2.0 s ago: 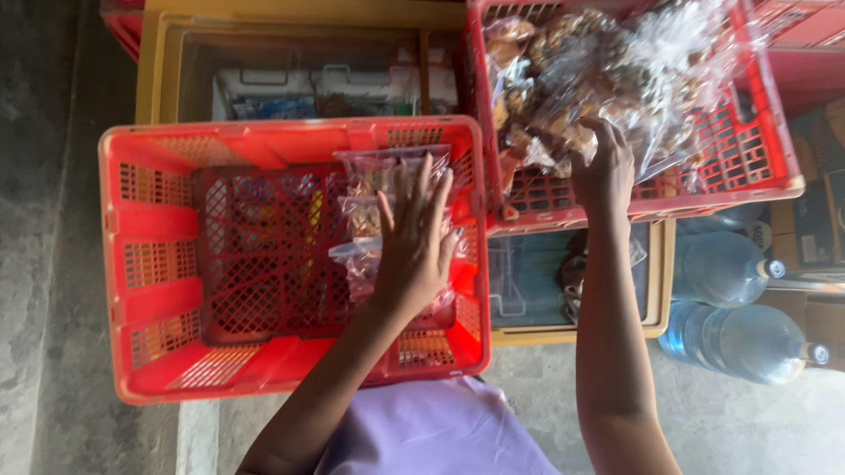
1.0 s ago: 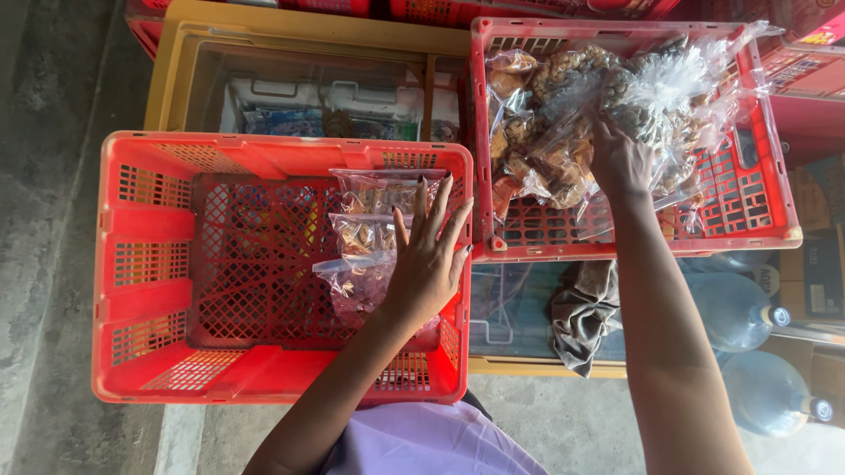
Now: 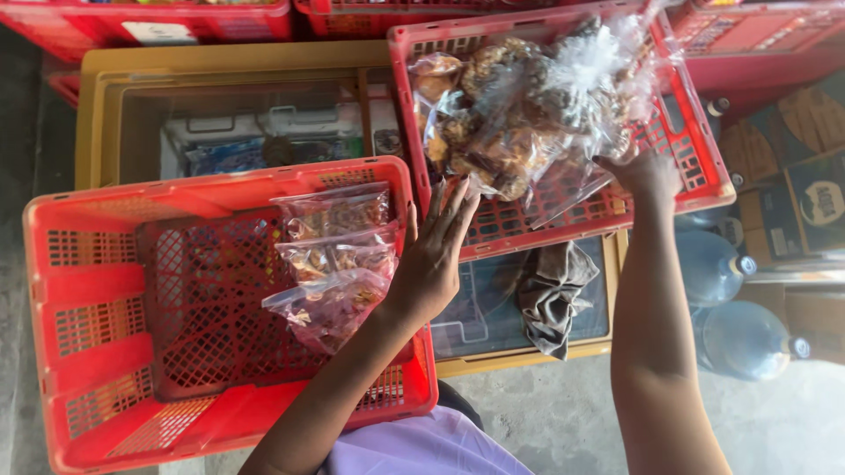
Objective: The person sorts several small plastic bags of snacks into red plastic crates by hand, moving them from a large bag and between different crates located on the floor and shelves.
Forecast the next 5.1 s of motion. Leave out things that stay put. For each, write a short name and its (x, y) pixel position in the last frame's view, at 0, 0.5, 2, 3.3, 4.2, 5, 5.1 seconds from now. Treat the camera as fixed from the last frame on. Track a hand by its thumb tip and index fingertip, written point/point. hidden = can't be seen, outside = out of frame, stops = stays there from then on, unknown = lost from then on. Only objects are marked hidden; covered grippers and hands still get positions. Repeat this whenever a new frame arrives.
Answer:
zip bag of pinkish snacks: (330, 307) (330, 307) (330, 307) (370, 369) (372, 359) stops
zip bag of orange chips: (531, 169) (550, 144) (304, 390) (342, 316) (339, 308) stops
left hand: (446, 246)/(472, 193) (447, 249)/(461, 200) (302, 420)/(292, 349) (337, 375)/(335, 339) (278, 239)/(274, 212) (324, 263)/(334, 232) (319, 238)/(317, 211)
right hand: (595, 166)/(649, 158) (640, 96)/(666, 73) (360, 366)/(319, 339) (369, 286)/(357, 274) (458, 304)/(467, 280) (378, 209)/(358, 177) (380, 208)/(362, 173)

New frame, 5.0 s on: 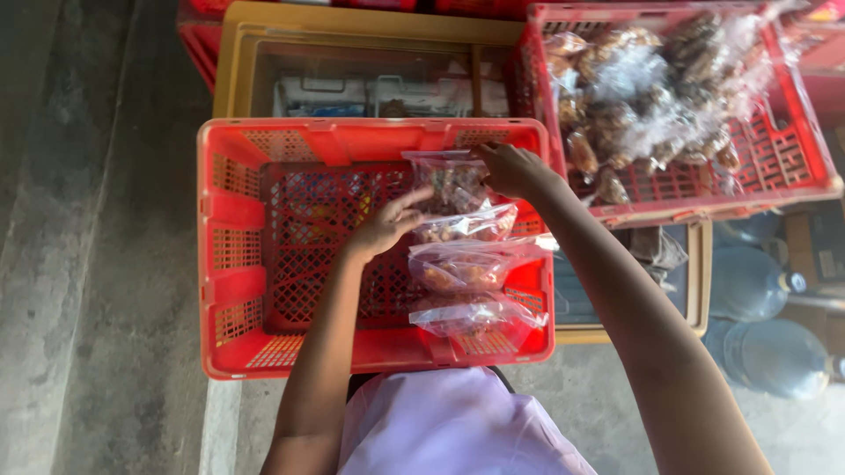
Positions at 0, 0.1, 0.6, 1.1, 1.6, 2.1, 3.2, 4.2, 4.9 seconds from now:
zip bag of dark brown snacks: (449, 181) (450, 182) (451, 193) (451, 195) (452, 171) (467, 155) (482, 159) stops
zip bag of pale brown snacks: (465, 226) (465, 226) (467, 224) (479, 216) (470, 217) (468, 177) (462, 182) stops
zip bag of pinkish snacks: (475, 322) (475, 322) (475, 322) (475, 322) (475, 322) (475, 322) (475, 322) (464, 285) (471, 295)
zip bag of orange chips: (466, 267) (466, 267) (466, 267) (466, 267) (466, 267) (466, 267) (456, 226) (473, 218) (473, 218)
left hand: (425, 227)/(433, 200) (418, 205)/(413, 180) (423, 212)/(418, 184) (432, 229)/(433, 193) (429, 220)/(437, 204) (437, 178)/(440, 171) (421, 278)/(395, 243) (417, 275)/(415, 269) (467, 263)/(479, 232)
right hand: (484, 182)/(469, 150) (483, 183)/(469, 148) (472, 179)/(475, 161) (467, 184)/(474, 159) (486, 160)/(479, 150) (505, 156)/(507, 134) (519, 196)/(527, 181) (526, 263)/(532, 257) (573, 262)/(596, 228)

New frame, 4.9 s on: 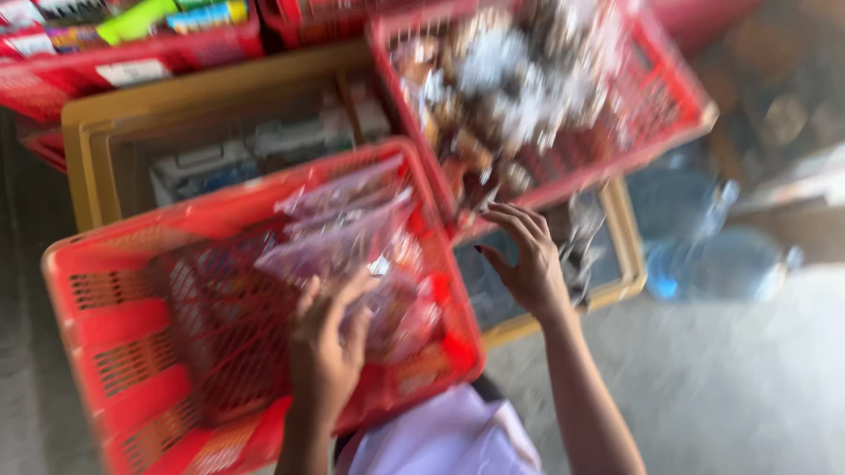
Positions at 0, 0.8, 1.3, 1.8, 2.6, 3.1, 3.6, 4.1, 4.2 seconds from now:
tied bunch of brown snack packets: (515, 121) (539, 115) (440, 262) (271, 319) (304, 243) stops
tied bunch of grey-brown snack packets: (565, 90) (565, 90) (565, 90) (565, 90) (565, 90) (565, 90) (565, 90) (580, 57) (575, 59)
left hand: (364, 298)/(363, 264) (508, 248)/(498, 209) (500, 313)/(381, 250) (276, 310)/(264, 283) (250, 252)/(213, 227) (427, 286)/(371, 217) (535, 228)/(488, 148) (536, 205)/(487, 146) (537, 205)/(489, 148)
right hand: (481, 252)/(487, 214) (564, 87)/(564, 88) (463, 214)/(468, 206) (250, 304)/(251, 298) (372, 232)/(367, 216) (431, 230)/(438, 199) (542, 141)/(555, 116) (580, 78)/(582, 58) (578, 78)/(579, 61)

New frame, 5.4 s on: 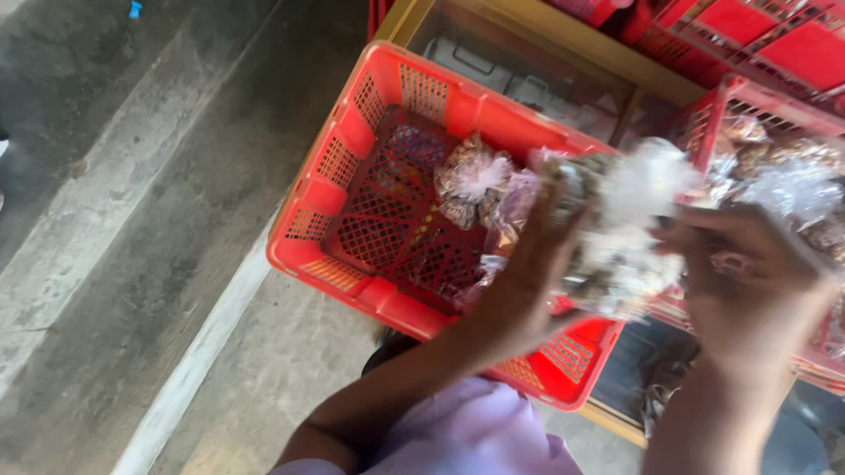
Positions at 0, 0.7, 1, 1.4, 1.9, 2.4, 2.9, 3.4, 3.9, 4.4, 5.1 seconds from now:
tied bunch of grey-brown snack packets: (614, 231) (440, 268) stops
tied bunch of greyish seed packets: outside outside outside outside outside outside (844, 219) outside (658, 318) (479, 239) (465, 223)
left hand: (601, 317)/(593, 210) (404, 292)/(429, 259) (402, 280)/(422, 239) (523, 244)/(515, 168) (705, 349)/(735, 249) (743, 345)/(766, 253) (738, 346)/(758, 256) (741, 350)/(760, 262) (627, 318)/(642, 284) (465, 237)/(470, 206) (513, 237)/(515, 180)
right hand: (684, 227)/(689, 216) (458, 259)/(457, 256) (470, 243)/(469, 233) (600, 261)/(609, 238) (764, 304)/(774, 286) (785, 259)/(819, 257) (839, 241)/(827, 248) outside (698, 306)/(690, 291) (514, 225)/(519, 224) (569, 243)/(573, 228)

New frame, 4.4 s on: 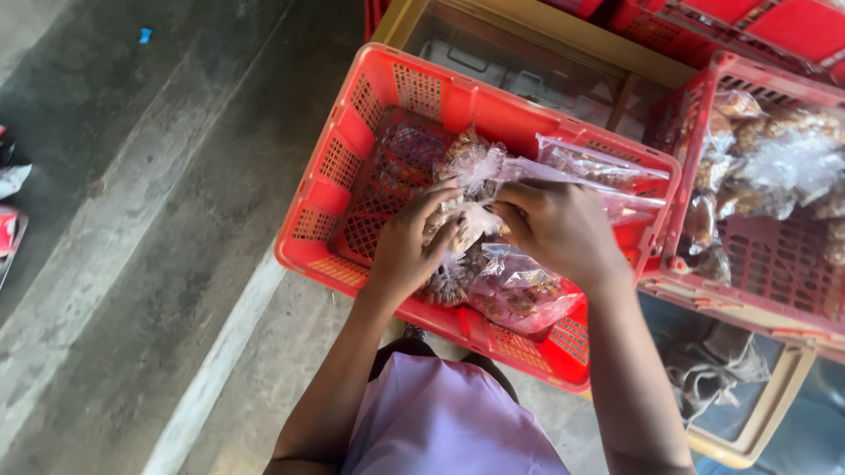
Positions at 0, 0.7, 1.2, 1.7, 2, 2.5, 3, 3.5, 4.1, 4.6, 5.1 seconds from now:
tied bunch of greyish seed packets: (466, 226) (461, 214) stops
tied bunch of peanut packets: (792, 152) (792, 152) (792, 152) (792, 152) (757, 149) outside (647, 275) (401, 210) (408, 131) (417, 126) (417, 126)
left hand: (454, 225)/(456, 194) (501, 222)/(497, 163) (676, 273)/(691, 193) (698, 267)/(717, 201) (691, 264)/(710, 203) (739, 276)/(749, 204) (610, 292)/(630, 246) (396, 225)/(392, 214) (423, 157)/(402, 113) (420, 131)/(386, 78) (627, 241)/(633, 161)
right hand: (499, 208)/(505, 207) (556, 222)/(559, 207) (721, 243)/(736, 224) (713, 172)/(724, 194) (720, 161)/(723, 183) outside (674, 252)/(670, 240) (488, 232)/(476, 218) (505, 216)/(496, 201) (527, 203)/(520, 185) (704, 230)/(711, 208)

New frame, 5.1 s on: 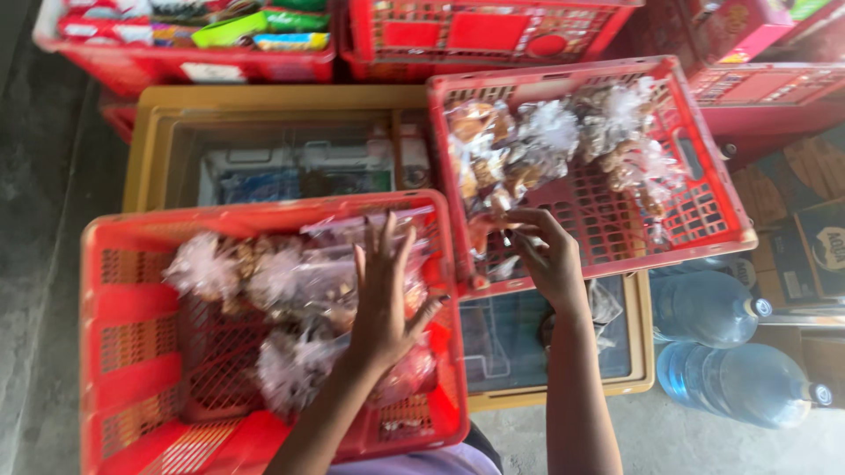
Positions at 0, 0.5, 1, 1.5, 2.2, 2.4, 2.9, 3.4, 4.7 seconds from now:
pinkish tied bunch of snack packets: (640, 168) (640, 168) (620, 167) (615, 177) (529, 244) (462, 278) (299, 283) (252, 264) (231, 263)
left hand: (443, 296)/(405, 231) (535, 275)/(513, 205) (536, 272)/(512, 207) (520, 275)/(501, 212) (516, 291)/(488, 231) (477, 291)/(454, 254) (299, 317)/(299, 319) (265, 265)/(225, 243) (427, 293)/(407, 251)
right hand: (516, 236)/(512, 214) (627, 171)/(649, 143) (634, 182)/(641, 156) (631, 181)/(630, 158) (553, 246)/(536, 212) (478, 274)/(459, 245) (378, 317)/(354, 287) (411, 315)/(397, 278) (520, 212)/(511, 177)

